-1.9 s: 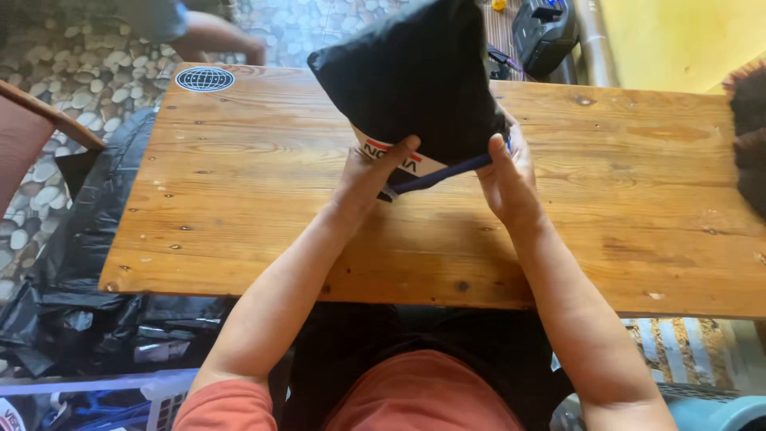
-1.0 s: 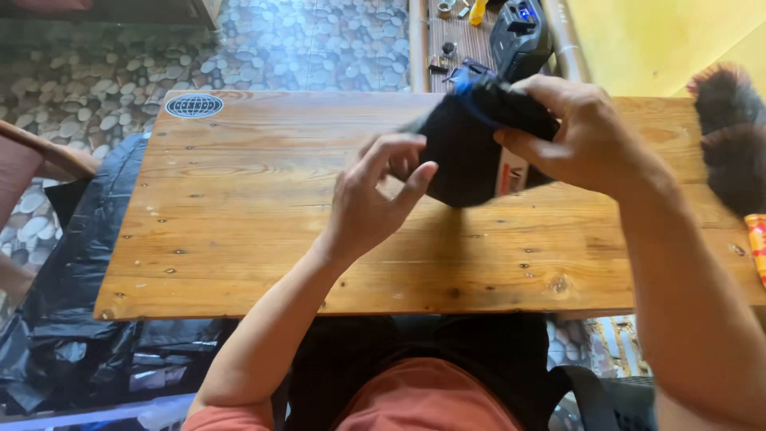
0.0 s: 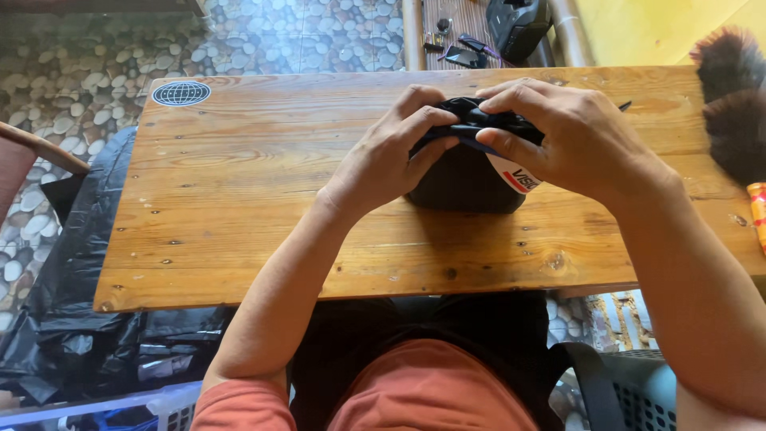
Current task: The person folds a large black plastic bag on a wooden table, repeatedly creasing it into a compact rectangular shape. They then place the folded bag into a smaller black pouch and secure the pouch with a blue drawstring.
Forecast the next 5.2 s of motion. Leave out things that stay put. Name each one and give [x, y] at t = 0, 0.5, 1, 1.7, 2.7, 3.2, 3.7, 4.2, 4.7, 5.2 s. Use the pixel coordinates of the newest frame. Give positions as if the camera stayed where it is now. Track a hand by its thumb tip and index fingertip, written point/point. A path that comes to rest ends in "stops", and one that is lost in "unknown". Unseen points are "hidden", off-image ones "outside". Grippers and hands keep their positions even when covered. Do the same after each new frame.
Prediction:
black pouch with blue zipper: [469, 165] [467, 168] [465, 165] [467, 172] [480, 127] [437, 139] [436, 144] [448, 153] [475, 155] [461, 182]
left hand: [453, 140]/[454, 120] [456, 141]/[452, 128] [449, 167]/[446, 129] [455, 167]/[446, 146] [405, 131]/[388, 80] [408, 129]/[395, 116] [409, 131]/[399, 134] [420, 141]/[409, 139] [425, 154]/[419, 166] [453, 171]/[442, 162]
right hand: [483, 140]/[487, 106] [483, 132]/[481, 125] [487, 127]/[487, 117] [460, 140]/[466, 112] [524, 85]/[560, 47] [484, 100]/[491, 112] [488, 105]/[496, 114] [496, 115]/[512, 120] [523, 119]/[549, 105] [454, 167]/[467, 124]

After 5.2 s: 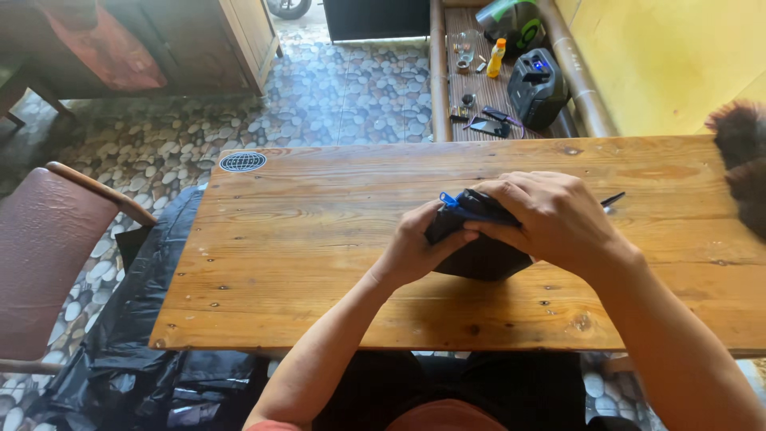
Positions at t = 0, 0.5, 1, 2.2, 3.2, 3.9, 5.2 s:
left hand: [472, 232]/[462, 223] [462, 225]/[452, 217] [458, 231]/[454, 208] [449, 224]/[451, 217] [450, 224]/[448, 208] [456, 216]/[451, 218] [454, 203]/[458, 194]
right hand: [471, 228]/[482, 192] [475, 214]/[474, 204] [481, 220]/[474, 207] [471, 227]/[477, 223] [486, 215]/[494, 218] [485, 221]/[490, 221] [480, 227]/[485, 206]

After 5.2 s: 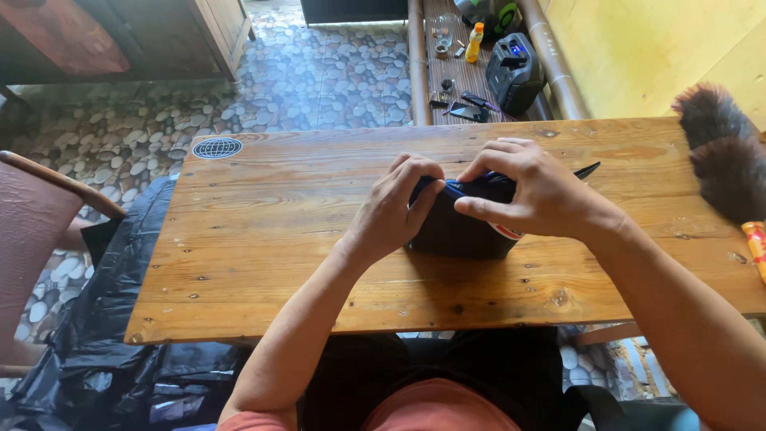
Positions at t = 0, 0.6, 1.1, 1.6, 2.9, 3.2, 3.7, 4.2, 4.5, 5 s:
black pouch with blue zipper: [462, 220] [458, 218] [454, 219] [451, 219] [449, 210] [432, 218] [428, 213] [421, 211] stops
left hand: [437, 184]/[442, 174] [440, 197]/[427, 156] [438, 185]/[439, 172] [444, 190]/[440, 180] [429, 189]/[425, 178] [427, 191]/[422, 171] [415, 184]/[406, 164] [394, 183]/[390, 175] [395, 186]/[392, 177] [395, 189]/[390, 182]
right hand: [463, 206]/[468, 186] [461, 191]/[464, 182] [458, 191]/[462, 181] [457, 193]/[460, 180] [408, 179]/[406, 176] [421, 173]/[410, 163] [433, 182]/[434, 151] [461, 196]/[449, 178] [446, 213]/[450, 183] [442, 207]/[435, 184]

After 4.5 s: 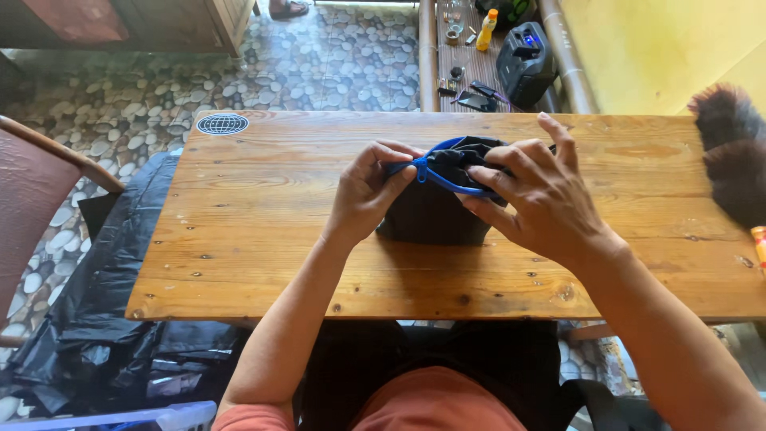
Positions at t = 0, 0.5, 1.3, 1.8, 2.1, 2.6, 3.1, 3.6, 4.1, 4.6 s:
black pouch with blue zipper: [438, 201] [436, 204] [438, 207] [447, 213] [447, 213] [448, 210] [451, 210] stops
left hand: [411, 173]/[408, 163] [411, 176]/[406, 168] [418, 181]/[413, 166] [451, 195]/[440, 186] [451, 196]/[438, 192] [450, 194]/[437, 190] [451, 195]/[439, 190] [451, 199]/[440, 195] [450, 200]/[449, 170] [455, 197]/[454, 184]
right hand: [462, 202]/[469, 172] [460, 196]/[454, 172] [461, 193]/[458, 187] [459, 194]/[459, 185] [463, 200]/[460, 180] [477, 193]/[480, 183] [476, 193]/[476, 171] [478, 191]/[481, 186] [470, 186]/[476, 184] [471, 192]/[469, 154]

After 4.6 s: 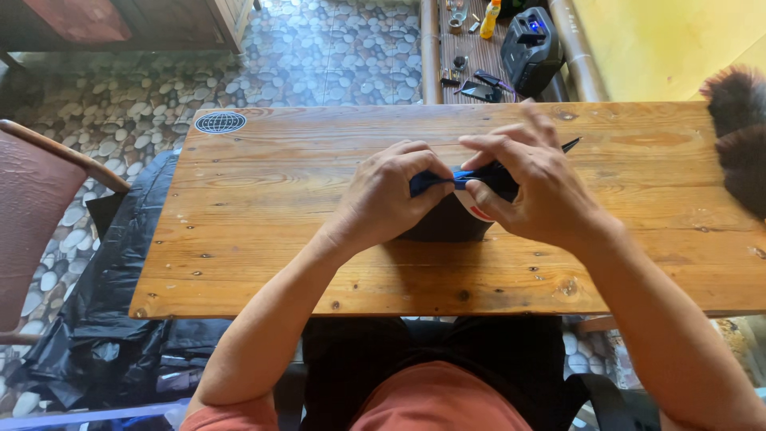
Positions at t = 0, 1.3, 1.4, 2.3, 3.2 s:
black pouch with blue zipper: [450, 208] [476, 158] [472, 160] [461, 222] [455, 223]
left hand: [450, 192]/[448, 179] [430, 174]/[433, 167] [419, 180]/[435, 175] [467, 194]/[462, 179] [437, 179]/[436, 184]
right hand: [466, 187]/[463, 148] [549, 144]/[550, 150] [544, 145]/[547, 153] [486, 198]/[492, 192] [480, 198]/[484, 187]

